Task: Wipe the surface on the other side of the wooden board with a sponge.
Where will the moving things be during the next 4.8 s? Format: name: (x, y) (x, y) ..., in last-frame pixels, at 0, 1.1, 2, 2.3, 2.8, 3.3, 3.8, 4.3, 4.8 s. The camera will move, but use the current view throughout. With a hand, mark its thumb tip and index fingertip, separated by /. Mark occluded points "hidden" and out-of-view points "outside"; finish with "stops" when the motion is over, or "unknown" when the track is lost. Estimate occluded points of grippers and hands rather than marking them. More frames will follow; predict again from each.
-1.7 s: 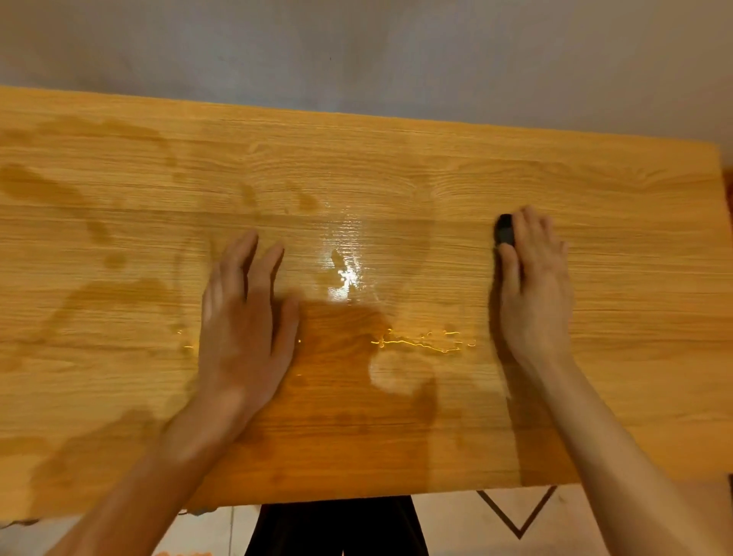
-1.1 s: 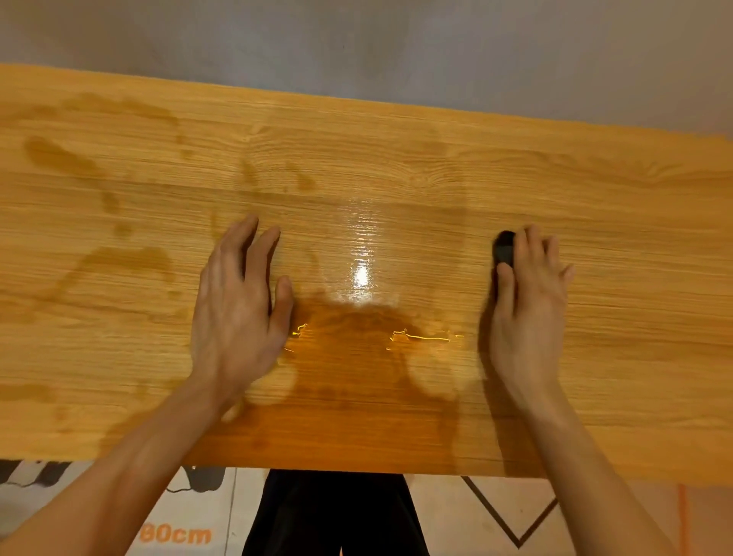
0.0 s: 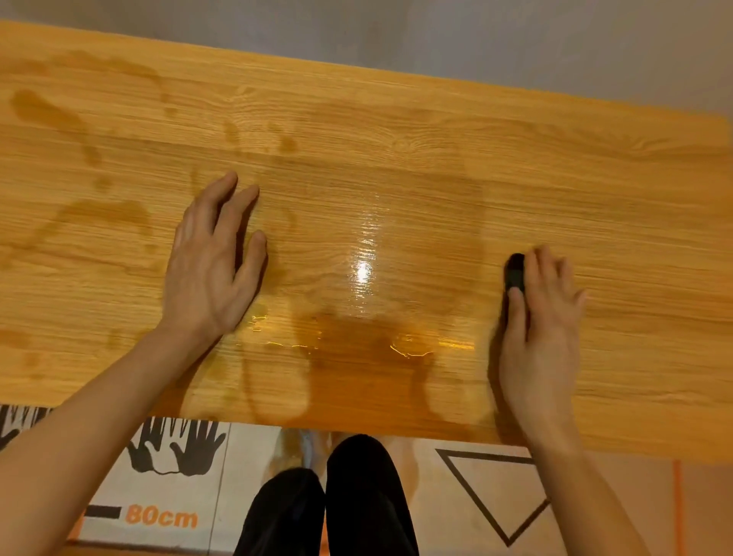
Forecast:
small black sponge: (518, 273) (411, 375) (338, 381) (324, 339) (356, 391) (342, 397) (282, 388) (219, 393) (270, 394)
left hand: (259, 230)/(249, 189) (236, 293)/(228, 245) (237, 291)/(227, 246) (239, 292)/(228, 246) (237, 294)/(226, 245) (237, 294)/(229, 244) (237, 291)/(227, 243) (113, 289)/(117, 244) (98, 285)/(103, 240)
right hand: (522, 293)/(535, 254) (410, 393)/(417, 346) (337, 400)/(343, 356) (329, 353)/(333, 320) (364, 405)/(365, 372) (342, 405)/(344, 388) (286, 400)/(279, 385) (235, 405)/(225, 377) (265, 410)/(277, 371)

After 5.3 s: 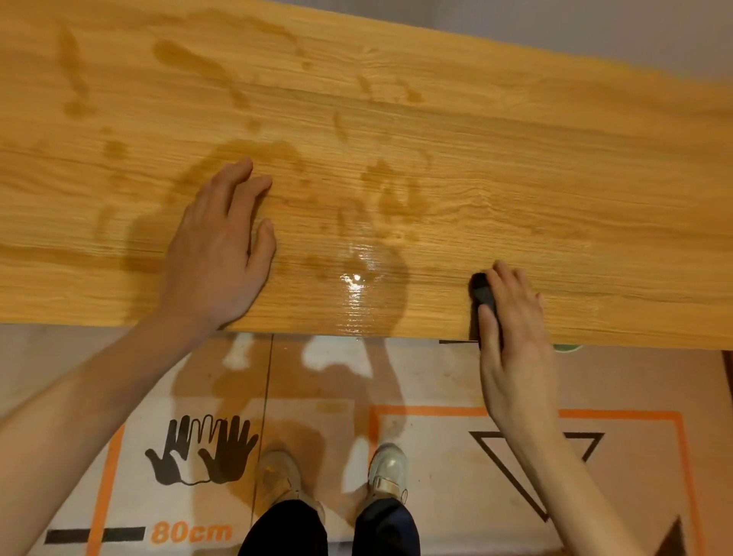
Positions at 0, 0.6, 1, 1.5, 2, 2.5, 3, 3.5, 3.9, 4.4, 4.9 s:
small black sponge: (484, 293) (376, 292) (346, 284) (308, 300) (354, 248) (345, 203) (317, 172) (309, 151) (357, 130) (407, 109) (443, 95)
left hand: (265, 217)/(260, 180) (265, 217)/(260, 179) (262, 218)/(257, 181) (259, 216)/(259, 179) (264, 222)/(263, 182) (266, 224)/(260, 183) (267, 217)/(260, 182) (263, 218)/(260, 179) (257, 106)/(255, 78) (264, 87)/(260, 57) (265, 87)/(262, 61)
right hand: (487, 307)/(491, 268) (377, 308)/(386, 262) (348, 297)/(353, 255) (309, 314)/(314, 269) (364, 264)/(357, 228) (355, 219)/(353, 180) (345, 183)/(326, 152) (320, 168)/(320, 127) (360, 147)/(364, 114) (410, 114)/(420, 99) (445, 101)/(457, 87)

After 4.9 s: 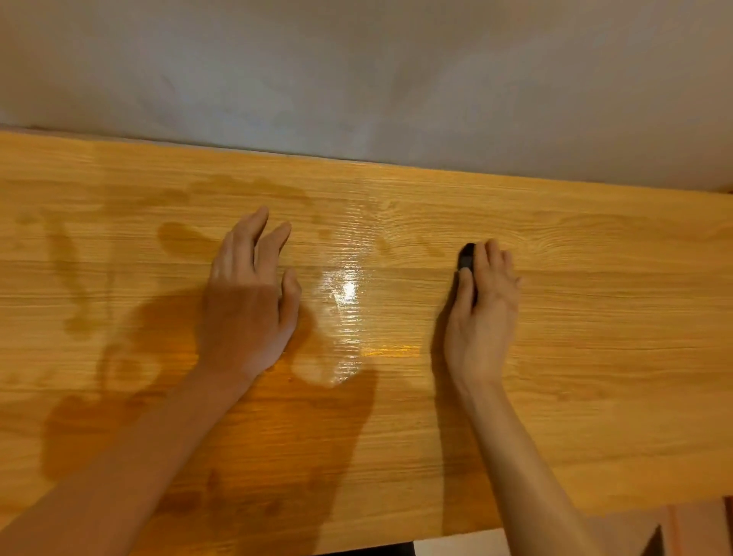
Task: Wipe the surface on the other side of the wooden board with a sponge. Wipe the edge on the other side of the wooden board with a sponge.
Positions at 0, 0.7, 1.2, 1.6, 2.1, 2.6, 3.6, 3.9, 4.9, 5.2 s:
small black sponge: (468, 258) (341, 226) (434, 199) (392, 254) (353, 235) (460, 162) (341, 149) (260, 143) (194, 255) (214, 175)
left hand: (283, 266)/(275, 227) (285, 267)/(278, 227) (289, 262)/(271, 219) (290, 262)/(268, 221) (292, 262)/(269, 220) (290, 264)/(269, 222) (109, 265)/(76, 214) (105, 272)/(68, 219) stops
right hand: (472, 271)/(483, 245) (351, 242)/(353, 207) (444, 206)/(437, 176) (404, 279)/(393, 237) (368, 260)/(359, 216) (477, 152)/(469, 164) (343, 146)/(338, 143) (264, 131)/(275, 145) (198, 270)/(196, 228) (218, 185)/(230, 152)

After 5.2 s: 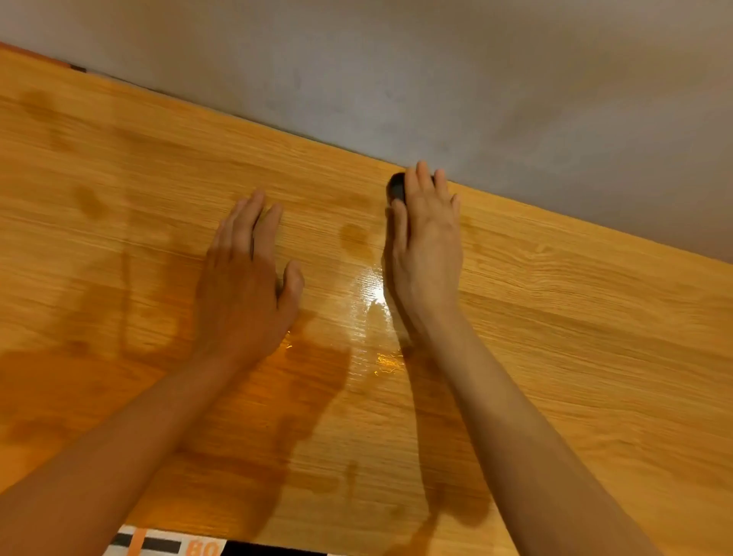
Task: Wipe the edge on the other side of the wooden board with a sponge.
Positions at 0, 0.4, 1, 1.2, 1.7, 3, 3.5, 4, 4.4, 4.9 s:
small black sponge: (399, 189) (424, 175) (436, 250) (446, 242) (495, 261) (367, 338) (356, 371) (368, 403) (479, 427) (494, 442)
left hand: (291, 260)/(268, 206) (290, 257)/(267, 207) (289, 257)/(266, 207) (291, 255)/(267, 205) (288, 254)/(269, 203) (289, 257)/(269, 205) (274, 375)/(263, 320) (269, 377)/(261, 324) stops
right hand: (405, 200)/(416, 171) (432, 182)/(441, 155) (442, 262)/(455, 227) (453, 252)/(461, 217) (497, 270)/(511, 240) (368, 373)/(367, 323) (350, 391)/(357, 354) (368, 422)/(377, 381) (485, 447)/(500, 409) (500, 463)/(509, 425)

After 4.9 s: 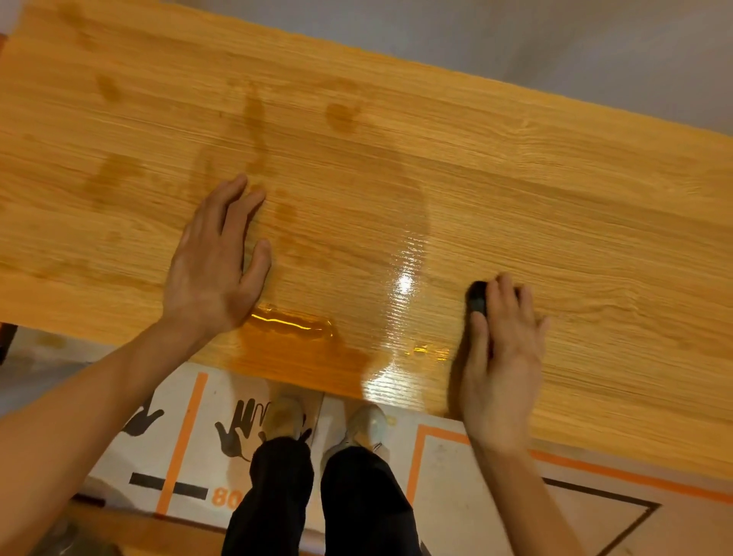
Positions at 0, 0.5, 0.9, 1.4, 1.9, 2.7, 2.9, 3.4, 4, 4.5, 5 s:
small black sponge: (479, 299) (484, 335) (382, 341) (340, 354) (290, 356) (317, 365) (216, 344) (157, 329) (274, 310) (269, 283) (238, 243)
left hand: (263, 238)/(254, 190) (264, 235)/(255, 189) (264, 241)/(255, 196) (236, 281)/(242, 236) (238, 281)/(243, 235) (169, 266)/(181, 226) (127, 252)/(129, 208) (131, 251)/(134, 207) (128, 255)/(135, 208) (128, 254)/(134, 207) (140, 257)/(134, 209)
right hand: (483, 315)/(494, 283) (487, 354)/(505, 316) (387, 366)/(399, 325) (350, 373)/(360, 333) (284, 373)/(299, 337) (310, 373)/(332, 350) (227, 357)/(218, 335) (169, 345)/(184, 312) (272, 322)/(293, 287) (266, 294)/(285, 257) (235, 250)/(250, 218)

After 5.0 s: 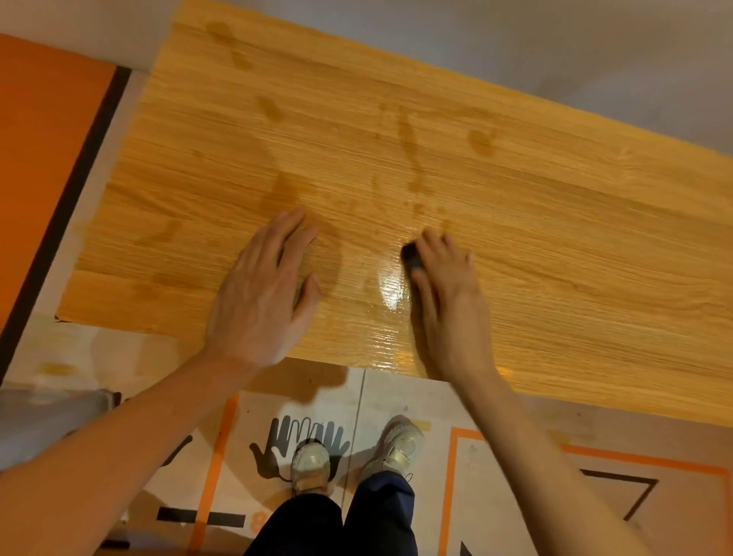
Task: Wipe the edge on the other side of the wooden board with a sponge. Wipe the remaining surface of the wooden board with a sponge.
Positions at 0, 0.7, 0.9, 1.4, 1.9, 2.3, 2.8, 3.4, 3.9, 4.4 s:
small black sponge: (413, 258) (364, 308) (359, 250) (433, 224) (476, 214) (503, 202) (479, 183) (500, 165) (513, 149) (503, 124)
left hand: (310, 273)/(304, 227) (310, 273)/(306, 228) (311, 272)/(310, 225) (312, 267)/(309, 229) (323, 154)/(311, 119) (327, 154)/(311, 122) (324, 155)/(312, 122) (330, 141)/(320, 116) (326, 95)/(321, 66) (327, 95)/(321, 66)
right hand: (418, 265)/(419, 234) (371, 325)/(372, 285) (364, 256)/(364, 226) (439, 233)/(440, 204) (480, 223)/(483, 197) (502, 214)/(504, 190) (484, 193)/(483, 172) (504, 171)/(512, 156) (513, 156)/(520, 138) (503, 130)/(512, 114)

